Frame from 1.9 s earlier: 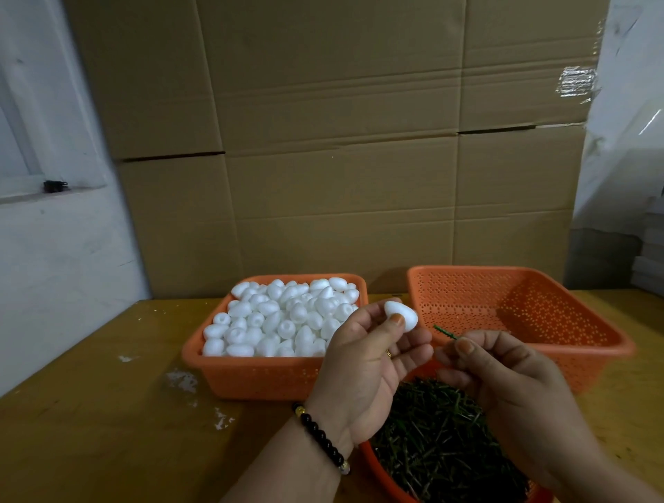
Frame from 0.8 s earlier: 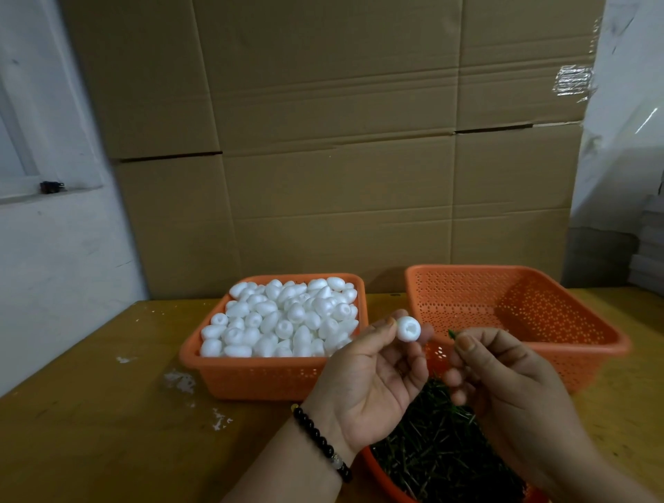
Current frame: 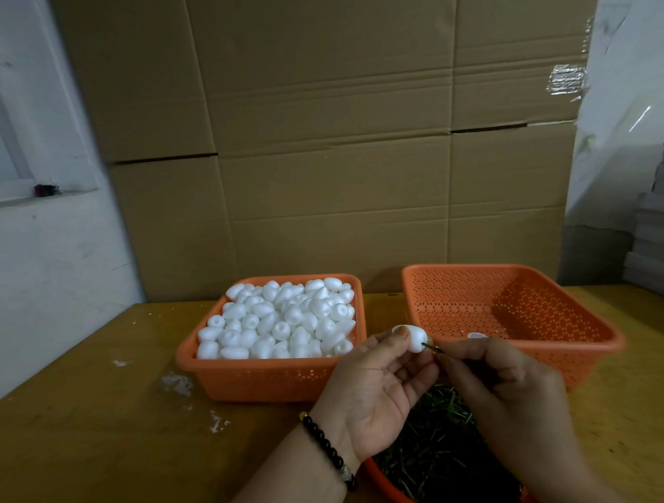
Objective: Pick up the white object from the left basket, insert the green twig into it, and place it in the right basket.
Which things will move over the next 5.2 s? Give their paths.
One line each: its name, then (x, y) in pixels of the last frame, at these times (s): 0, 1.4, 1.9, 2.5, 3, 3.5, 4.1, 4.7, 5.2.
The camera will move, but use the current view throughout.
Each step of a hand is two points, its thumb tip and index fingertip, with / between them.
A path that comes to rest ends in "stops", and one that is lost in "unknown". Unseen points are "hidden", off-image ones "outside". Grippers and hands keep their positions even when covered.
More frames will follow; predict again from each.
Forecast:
white foam bud: (412, 338) (419, 342) (414, 336) (441, 357) (508, 319) hidden hidden hidden hidden
green twig: (434, 347) (435, 356) (431, 357) (418, 365) hidden hidden hidden hidden hidden
white foam bud: hidden hidden hidden hidden hidden hidden hidden (349, 302) (388, 339)
left hand: (417, 337)/(419, 333) (427, 346)/(426, 331) (415, 344)/(423, 314) (451, 367)/(441, 318) (315, 314)/(315, 300) (284, 327)/(284, 308) (302, 312)/(296, 307) (356, 316)/(354, 299) (407, 360)/(388, 336)
right hand: (439, 365)/(438, 351) (434, 372)/(440, 342) (432, 381)/(440, 336) (441, 357)/(435, 357) (500, 317)/(507, 307) (439, 380)/(436, 355) (410, 424)/(398, 389) (413, 398)/(399, 386) (433, 382)/(443, 391)

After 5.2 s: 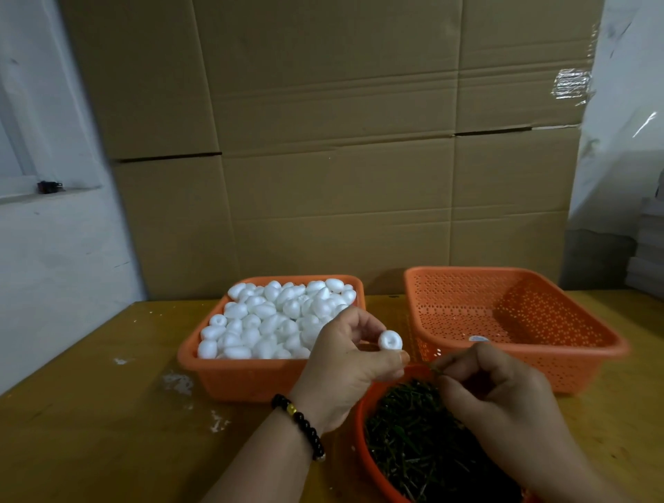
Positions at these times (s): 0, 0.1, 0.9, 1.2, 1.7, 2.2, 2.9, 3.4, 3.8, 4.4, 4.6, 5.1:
white foam bud: (390, 341) (401, 348) (409, 340) (406, 343) (421, 354) (423, 356) (420, 357) (422, 350) (443, 350) (504, 321) (514, 320) (476, 320)
green twig: (430, 365) (430, 361) (438, 353) (441, 354) (442, 364) (443, 365) (441, 365) (447, 354) (449, 339) (483, 310) (482, 315) (479, 332)
left hand: (410, 362)/(390, 338) (415, 370)/(401, 342) (417, 344)/(422, 331) (411, 346)/(422, 341) (426, 356)/(433, 357) (429, 357)/(435, 359) (428, 361)/(433, 356) (425, 362)/(435, 338) (432, 367)/(438, 343) (402, 338)/(409, 341) (334, 321)/(337, 317) (313, 327)/(314, 322)
right hand: (436, 385)/(445, 394) (438, 376)/(445, 380) (443, 370)/(445, 368) (444, 370)/(445, 365) (445, 372)/(441, 369) (442, 376)/(443, 372) (438, 378)/(433, 369) (425, 390)/(437, 341) (432, 375)/(440, 340) (495, 333)/(494, 319) (517, 347)/(508, 322) (420, 429)/(406, 366)

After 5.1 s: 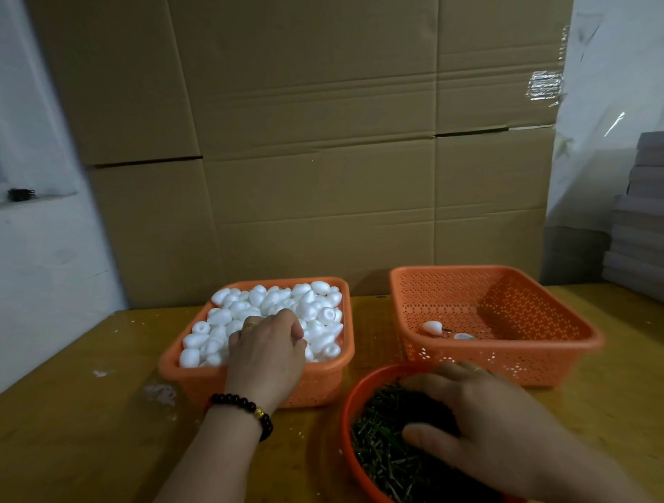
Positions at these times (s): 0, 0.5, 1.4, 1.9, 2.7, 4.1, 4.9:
white foam bud: hidden hidden (355, 311) (373, 326) (389, 335) (391, 330) (406, 342)
green twig: hidden hidden hidden (413, 360) (427, 339) (420, 349) (428, 352)
left hand: (298, 331)/(299, 326) (299, 321)/(297, 299) (350, 307)/(372, 307) (378, 339)/(379, 312) (393, 337)/(397, 328) (396, 336)/(398, 318) (411, 350)/(410, 329)
right hand: (405, 429)/(391, 367) (405, 428)/(385, 393) (408, 422)/(412, 415) (417, 377)/(411, 371) (440, 345)/(438, 352) (423, 368)/(422, 355) (427, 369)/(430, 356)

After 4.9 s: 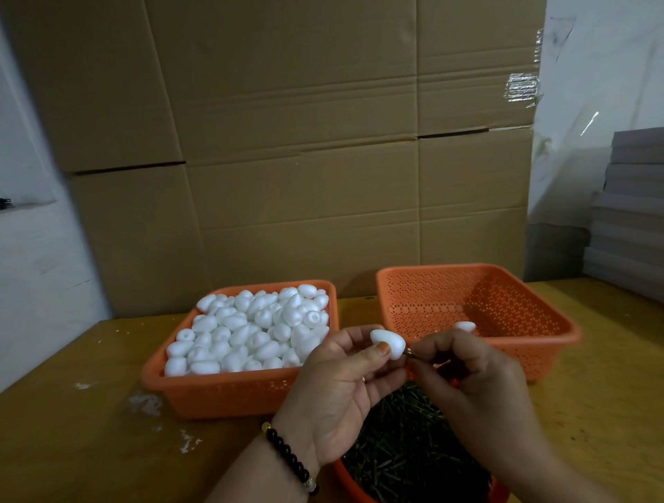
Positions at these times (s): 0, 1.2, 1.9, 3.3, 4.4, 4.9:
white foam bud: (388, 343) (389, 346) (389, 339) hidden (497, 330) (497, 330)
green twig: (410, 353) (409, 353) (403, 331) hidden hidden hidden
left hand: (392, 351)/(392, 330) (394, 353)/(396, 334) (386, 337)/(406, 340) (341, 352)/(327, 341) (320, 332)/(330, 315) (356, 334)/(352, 310)
right hand: (409, 369)/(411, 356) (411, 364)/(411, 358) (402, 375)/(415, 326) (439, 364)/(429, 318) (388, 426)/(372, 402) (397, 422)/(385, 410)

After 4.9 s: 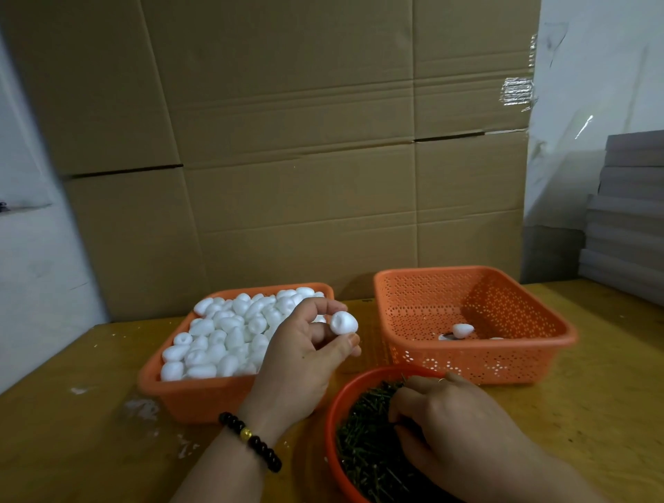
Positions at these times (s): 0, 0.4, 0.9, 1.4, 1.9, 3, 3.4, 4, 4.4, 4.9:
white foam bud: (343, 324) (352, 320) (358, 324) (355, 318) (356, 325) (374, 334) (383, 339) (395, 347) (395, 348) (387, 340)
green twig: hidden hidden hidden hidden (389, 368) (406, 347) (404, 345) (410, 354) (410, 354) (411, 346)
left hand: (354, 337)/(349, 313) (360, 335)/(356, 312) (365, 330)/(367, 312) (356, 320)/(374, 307) (353, 316)/(366, 317) (370, 329)/(389, 332) (383, 337)/(399, 341) (394, 347)/(404, 344) (393, 347)/(405, 342) (386, 347)/(387, 320)
right hand: (395, 425)/(383, 413) (390, 424)/(390, 417) (373, 458)/(349, 425) (383, 446)/(372, 431) (394, 377)/(387, 378) (414, 357)/(399, 331) (415, 357)/(413, 344) (412, 363)/(409, 356) (411, 363)/(408, 354) (402, 375)/(411, 326)

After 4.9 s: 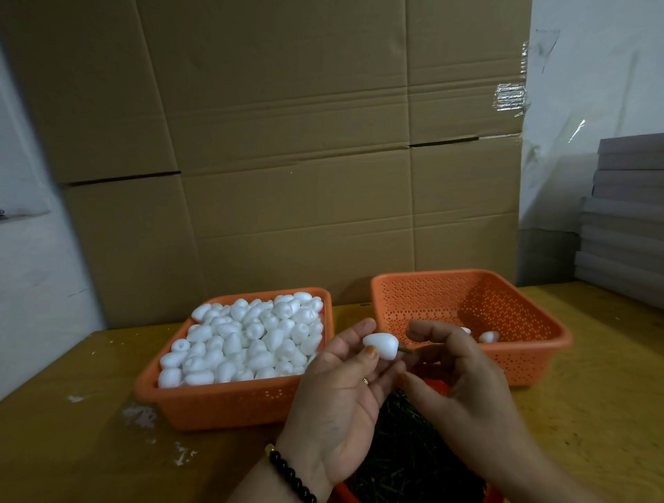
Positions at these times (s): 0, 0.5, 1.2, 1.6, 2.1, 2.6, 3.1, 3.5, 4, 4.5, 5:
white foam bud: (381, 345) (419, 337) (408, 336) (402, 336) stops
white foam bud: hidden hidden hidden hidden hidden (308, 328) (305, 315) (300, 311) (321, 322) (343, 328) (366, 351)
left hand: (381, 352)/(383, 324) (382, 341)/(376, 325) (277, 347)/(282, 361) (286, 346)/(277, 379) (298, 351)/(297, 321) (313, 337)/(319, 313) (295, 300)/(319, 322) (293, 294)/(319, 327) (338, 336)/(339, 318) (353, 344)/(364, 308) (386, 376)/(379, 336)
right hand: (397, 379)/(406, 330) (419, 354)/(423, 330) (445, 367)/(447, 310) (377, 463)/(369, 386) (380, 461)/(371, 402) (378, 462)/(370, 406) stops

